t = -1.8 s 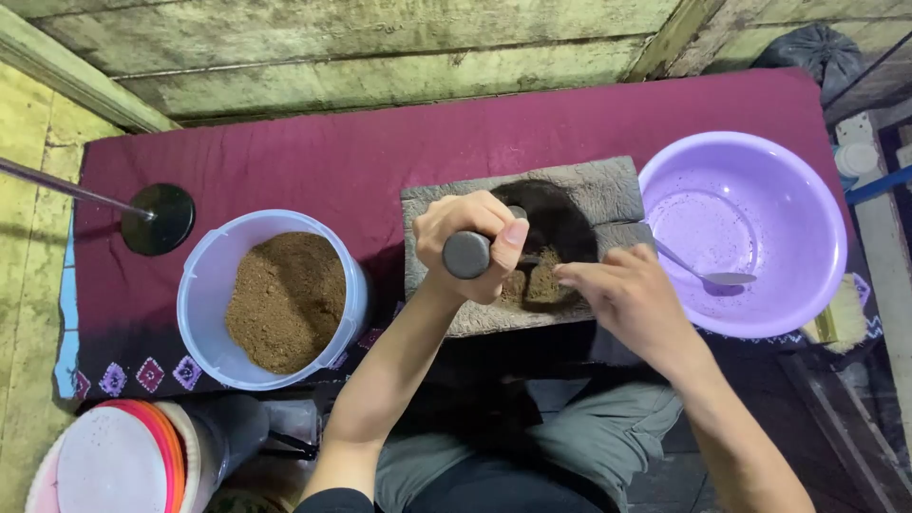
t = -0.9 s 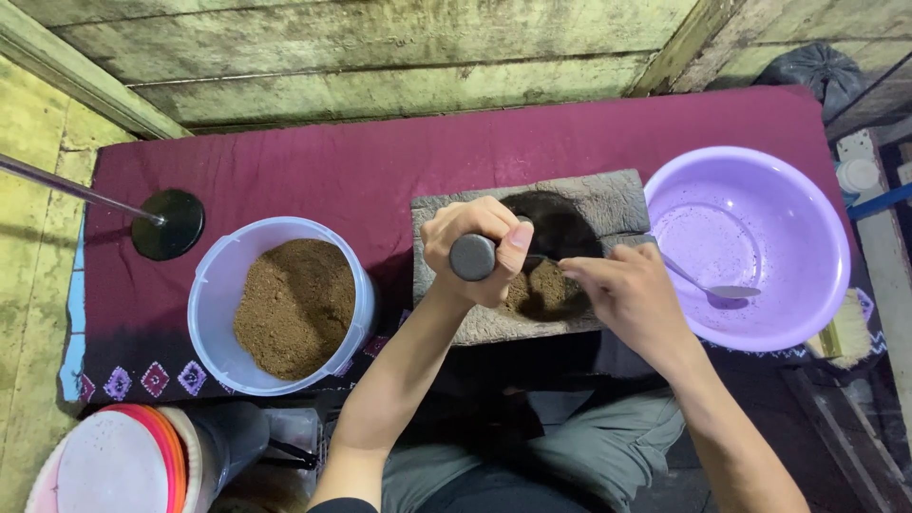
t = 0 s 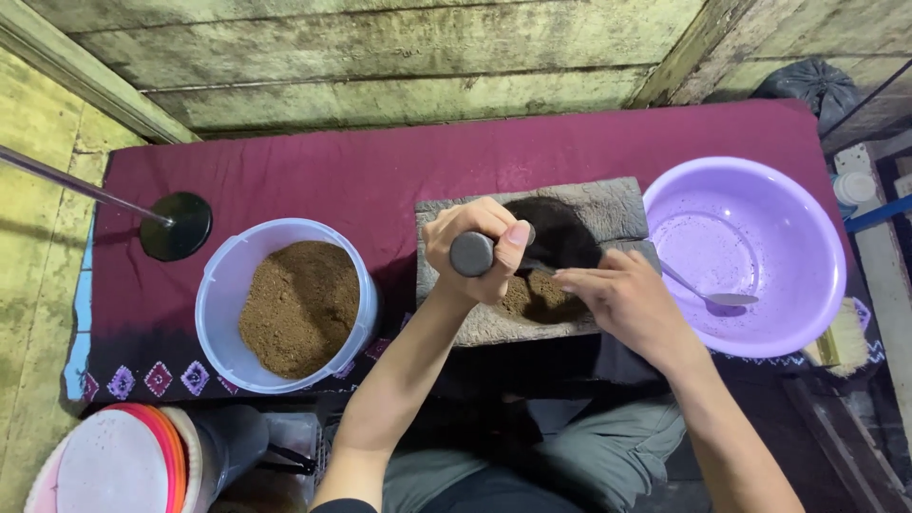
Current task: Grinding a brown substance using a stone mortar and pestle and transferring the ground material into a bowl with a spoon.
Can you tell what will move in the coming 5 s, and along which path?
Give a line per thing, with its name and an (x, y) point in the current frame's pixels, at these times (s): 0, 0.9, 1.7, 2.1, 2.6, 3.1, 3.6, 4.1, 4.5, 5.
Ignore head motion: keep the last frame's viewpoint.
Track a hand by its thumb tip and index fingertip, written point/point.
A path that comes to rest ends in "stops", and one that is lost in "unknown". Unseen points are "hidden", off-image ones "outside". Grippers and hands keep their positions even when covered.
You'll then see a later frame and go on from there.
dark cylindrical pestle: (482, 251) (499, 237) (475, 219) (485, 224) (475, 222) (486, 218) (479, 217) (478, 219) (481, 214) (487, 218)
dark metal spoon: (551, 272) (587, 258) (596, 271) (623, 275) (631, 263) (624, 296) (617, 277) (596, 284) (602, 285) (616, 276)
left hand: (521, 220)/(502, 251) (484, 214)/(475, 253) (414, 157)/(415, 203) (403, 136)/(400, 168) (406, 134)/(402, 158) (444, 122)/(435, 139) (445, 120)/(433, 132) (450, 103)/(444, 128) (468, 93)/(446, 111) (455, 90)/(445, 114)
right hand: (571, 281)/(562, 290) (600, 263)/(593, 258) (617, 283)/(606, 275) (651, 266)/(639, 266) (655, 266)/(644, 254) (669, 309)/(649, 304) (680, 277)/(670, 274) (642, 289)/(627, 287) (664, 289)/(658, 284) (675, 282)/(670, 282)

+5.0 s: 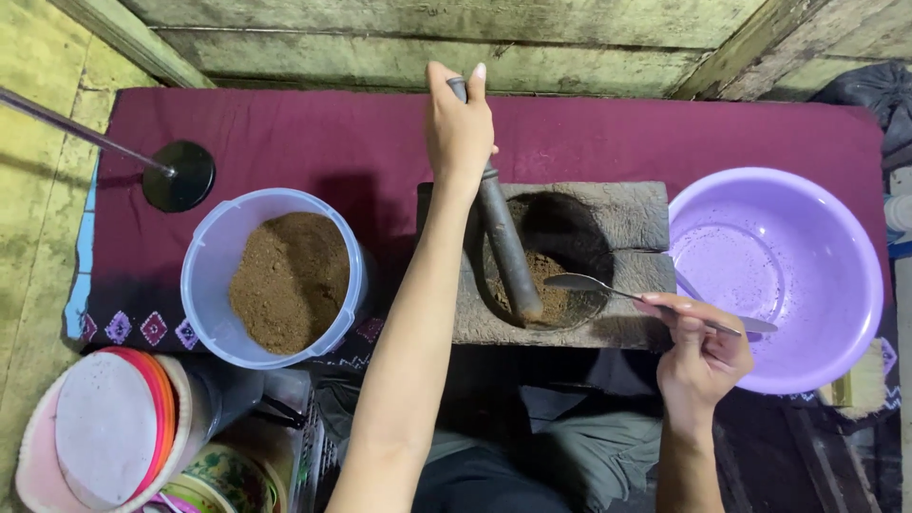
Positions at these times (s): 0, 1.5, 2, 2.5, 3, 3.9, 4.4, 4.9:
dark cylindrical pestle: (496, 212) (470, 245) stops
dark metal spoon: (627, 295) (671, 293) (656, 292) (655, 288) (657, 280) (610, 279) (617, 267) (618, 285)
left hand: (476, 65)/(463, 91) (411, 209)/(392, 231) (402, 214)/(386, 243) (403, 213)/(387, 241) (403, 215)/(388, 243) (406, 215)/(392, 237) stops
right hand: (691, 312)/(685, 311) (724, 311)/(725, 302) (684, 294)/(689, 283) (685, 287)/(684, 273) (692, 283)/(691, 271) (622, 280)/(618, 267) (647, 297)/(637, 277) (634, 332)/(622, 311)

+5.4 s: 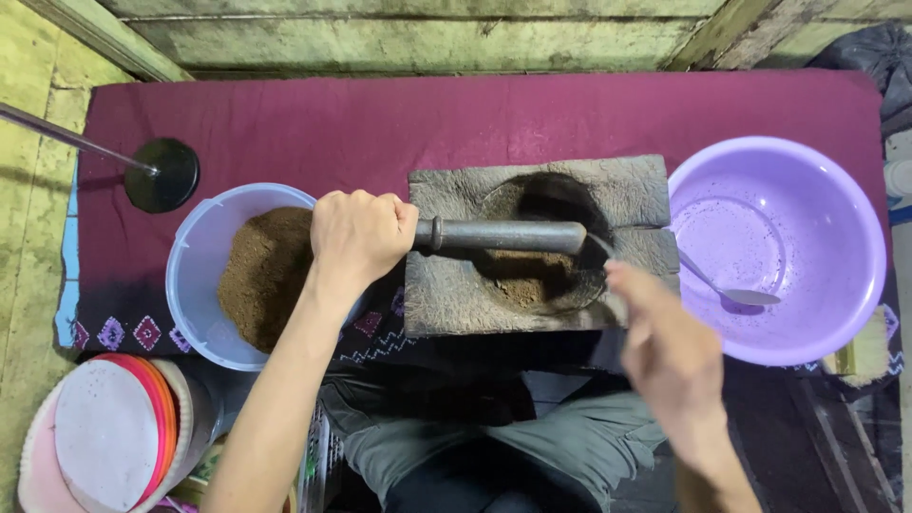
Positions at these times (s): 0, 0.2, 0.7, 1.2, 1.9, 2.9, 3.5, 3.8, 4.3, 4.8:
dark metal spoon: (611, 256) (607, 280) (604, 276) (626, 262) (611, 260) (563, 264) (542, 290) (539, 284) (583, 284) (565, 272)
right hand: (640, 303)/(620, 274) (629, 338)/(594, 311) (636, 338)/(590, 312) (650, 296)/(647, 271) (653, 296)/(619, 283) (582, 300)/(561, 282) (557, 294)/(542, 286) (552, 292)/(537, 281) (596, 287)/(585, 275) (581, 288)/(566, 275)

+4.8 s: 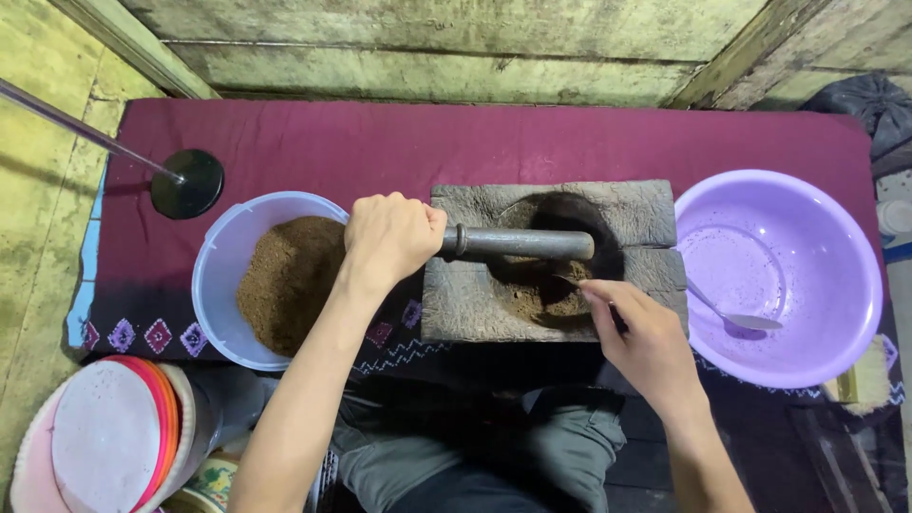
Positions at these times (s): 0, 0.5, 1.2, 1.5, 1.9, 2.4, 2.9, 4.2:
dark cylindrical pestle: (486, 242) (488, 246) (491, 238) (545, 204) (559, 203) (554, 200) (551, 209) (549, 237)
dark metal spoon: (577, 285) (610, 282) (607, 282) (607, 282) (607, 282) (607, 282) (607, 282) (612, 298)
left hand: (430, 210)/(410, 233) (432, 208)/(411, 230) (433, 209)/(415, 229) (475, 176)/(458, 202) (489, 182)/(477, 198) (482, 167)/(474, 180) (485, 179)/(476, 191) (536, 231)/(530, 230)
right hand: (593, 300)/(579, 286) (607, 284)/(615, 254) (524, 252)/(511, 220) (570, 217)/(565, 181) (581, 221)/(575, 191) (579, 231)/(574, 195) (583, 234)/(574, 202) (607, 292)/(615, 292)

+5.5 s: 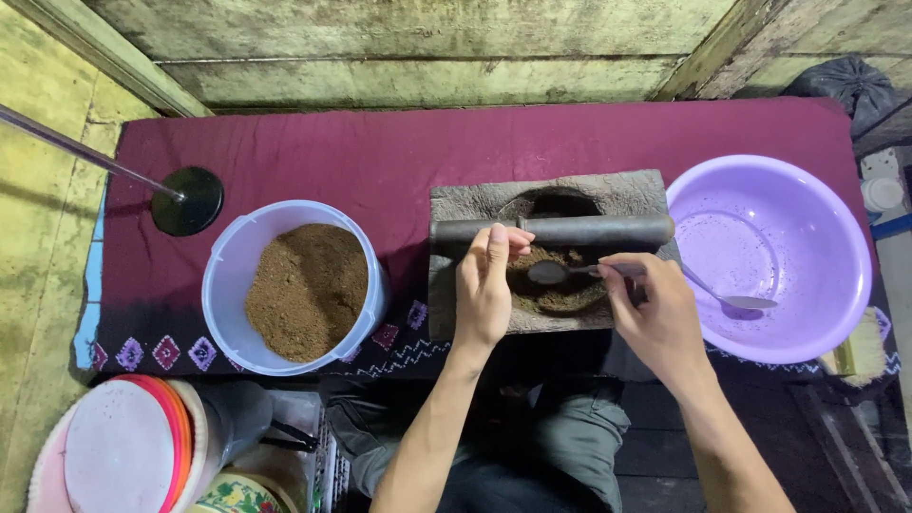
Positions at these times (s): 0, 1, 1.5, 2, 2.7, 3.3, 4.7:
dark metal spoon: (589, 269) (591, 265) (572, 272) (574, 279) (583, 287) (606, 279) (579, 266)
left hand: (496, 227)/(525, 249) (491, 228)/(544, 265) (488, 230)/(548, 251) (487, 230)/(547, 257) stops
right hand: (607, 271)/(602, 266) (609, 274)/(600, 269) (590, 284)/(575, 281) (598, 296)/(582, 294) (593, 293)/(587, 286) (625, 280)/(615, 274) (594, 266)/(589, 260)

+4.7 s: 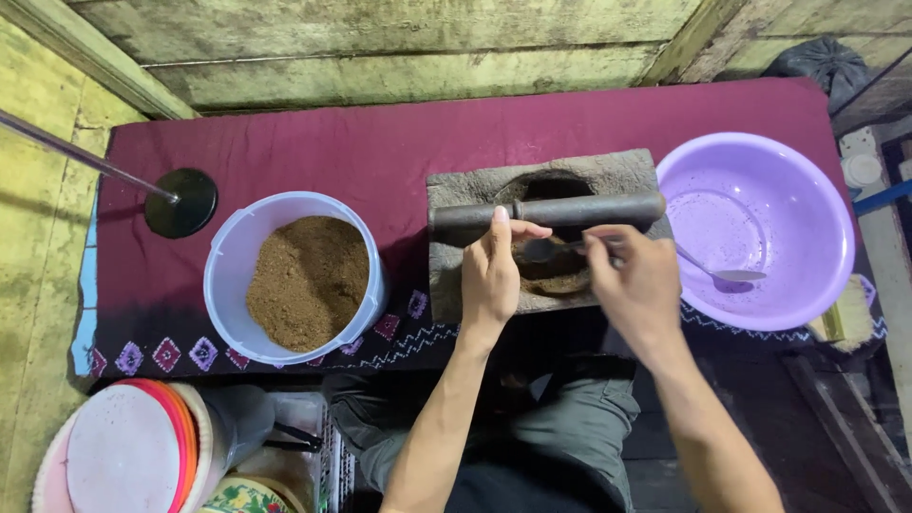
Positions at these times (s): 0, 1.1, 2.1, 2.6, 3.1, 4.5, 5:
dark metal spoon: (576, 247) (557, 257) (567, 253) (581, 261) (581, 269) (576, 254) (582, 263)
left hand: (496, 210)/(547, 237) (496, 211)/(530, 259) (489, 214)/(526, 259) (492, 214)/(520, 268) (491, 216)/(524, 266) stops
right hand: (591, 243)/(586, 238) (569, 246)/(567, 240) (581, 242)/(577, 239) (600, 272)/(590, 269) (601, 281)/(593, 279) (595, 261)/(588, 261) (611, 273)/(595, 270)

